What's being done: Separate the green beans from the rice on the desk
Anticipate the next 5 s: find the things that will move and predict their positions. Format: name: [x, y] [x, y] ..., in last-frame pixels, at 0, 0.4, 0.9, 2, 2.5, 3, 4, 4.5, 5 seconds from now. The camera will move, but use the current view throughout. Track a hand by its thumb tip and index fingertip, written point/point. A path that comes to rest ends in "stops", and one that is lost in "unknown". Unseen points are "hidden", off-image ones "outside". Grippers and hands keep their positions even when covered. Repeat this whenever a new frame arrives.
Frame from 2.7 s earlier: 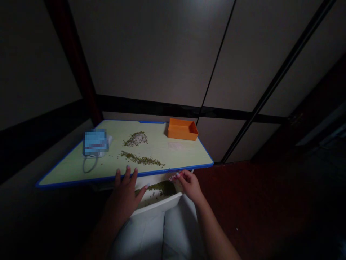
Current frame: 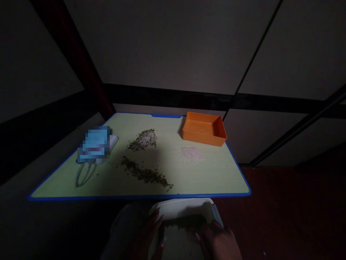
clear plastic protractor: hidden hidden [202, 257] [186, 229] [183, 232] [180, 237] [184, 215] [179, 207] [177, 219]
white plastic tub with green beans: [183, 233] [193, 234] outside [165, 255] [163, 251] [163, 245] [165, 240] [162, 235] [162, 238]
left hand: [159, 242]/[163, 218] [173, 236]/[175, 215] outside/[159, 242] [145, 241]/[142, 209] [155, 234]/[140, 200] [153, 231]/[143, 200] [155, 225]/[141, 196] [143, 216]/[137, 193] [151, 227]/[140, 196]
right hand: [203, 236]/[198, 236] [212, 230]/[207, 233] outside [194, 230]/[196, 232] [192, 237]/[194, 240] [188, 235]/[189, 232] [192, 217]/[193, 218] [186, 210]/[188, 209] [186, 220]/[187, 218]

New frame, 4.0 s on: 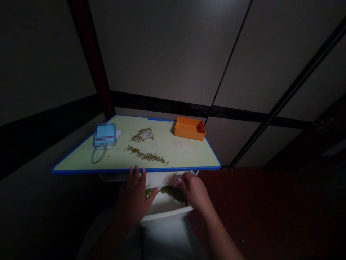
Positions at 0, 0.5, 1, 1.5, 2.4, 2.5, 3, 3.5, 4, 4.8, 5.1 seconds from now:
clear plastic protractor: [176, 181] [172, 177] [171, 182] [171, 185] [172, 180] [172, 165] [173, 156] stops
left hand: [156, 186]/[144, 170] [148, 178]/[142, 166] [153, 187]/[144, 169] [151, 187]/[138, 168] [152, 188]/[141, 169] [152, 189]/[141, 170] [154, 190]/[142, 170] stops
right hand: [182, 180]/[182, 182] [178, 176]/[179, 178] [178, 181]/[178, 183] [177, 183]/[178, 186] [178, 178]/[178, 181] [179, 166]/[179, 169] [182, 156]/[178, 153] stops

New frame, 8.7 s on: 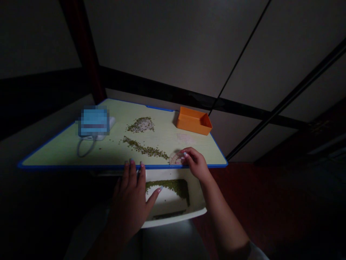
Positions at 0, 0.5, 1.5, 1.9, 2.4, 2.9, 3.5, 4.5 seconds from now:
right hand: [185, 154]/[181, 154] [185, 153]/[181, 152] [182, 154]/[179, 154] [183, 154]/[179, 154] [178, 157]/[181, 159] [185, 154]/[186, 156] [186, 155]/[187, 157] [190, 152]/[189, 153]

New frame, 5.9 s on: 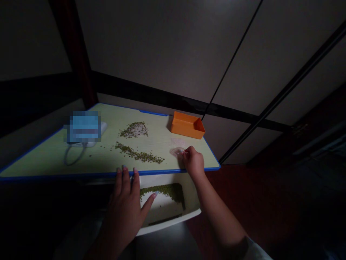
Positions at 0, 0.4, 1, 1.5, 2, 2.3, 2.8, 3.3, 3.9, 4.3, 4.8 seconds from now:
clear plastic protractor: [177, 152] [180, 150] [177, 144] [166, 144] [174, 139] [160, 146] [162, 155] [174, 156] [175, 158] stops
right hand: [184, 153]/[185, 153] [187, 151]/[187, 151] [184, 143]/[184, 144] [173, 144]/[175, 145] [178, 138]/[179, 139] [168, 144]/[169, 145] [168, 151]/[168, 151] [182, 152]/[180, 153] stops

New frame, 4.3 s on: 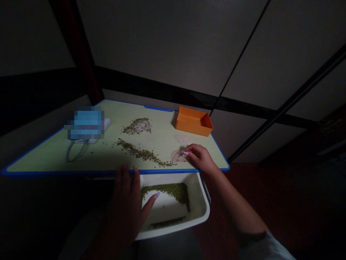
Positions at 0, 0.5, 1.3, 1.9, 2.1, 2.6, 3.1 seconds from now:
right hand: [186, 153]/[186, 153] [186, 154]/[185, 154] [184, 155]/[184, 154] [183, 156]/[183, 155] [183, 157]/[183, 156] [182, 158]/[182, 156] [183, 159]/[183, 157]

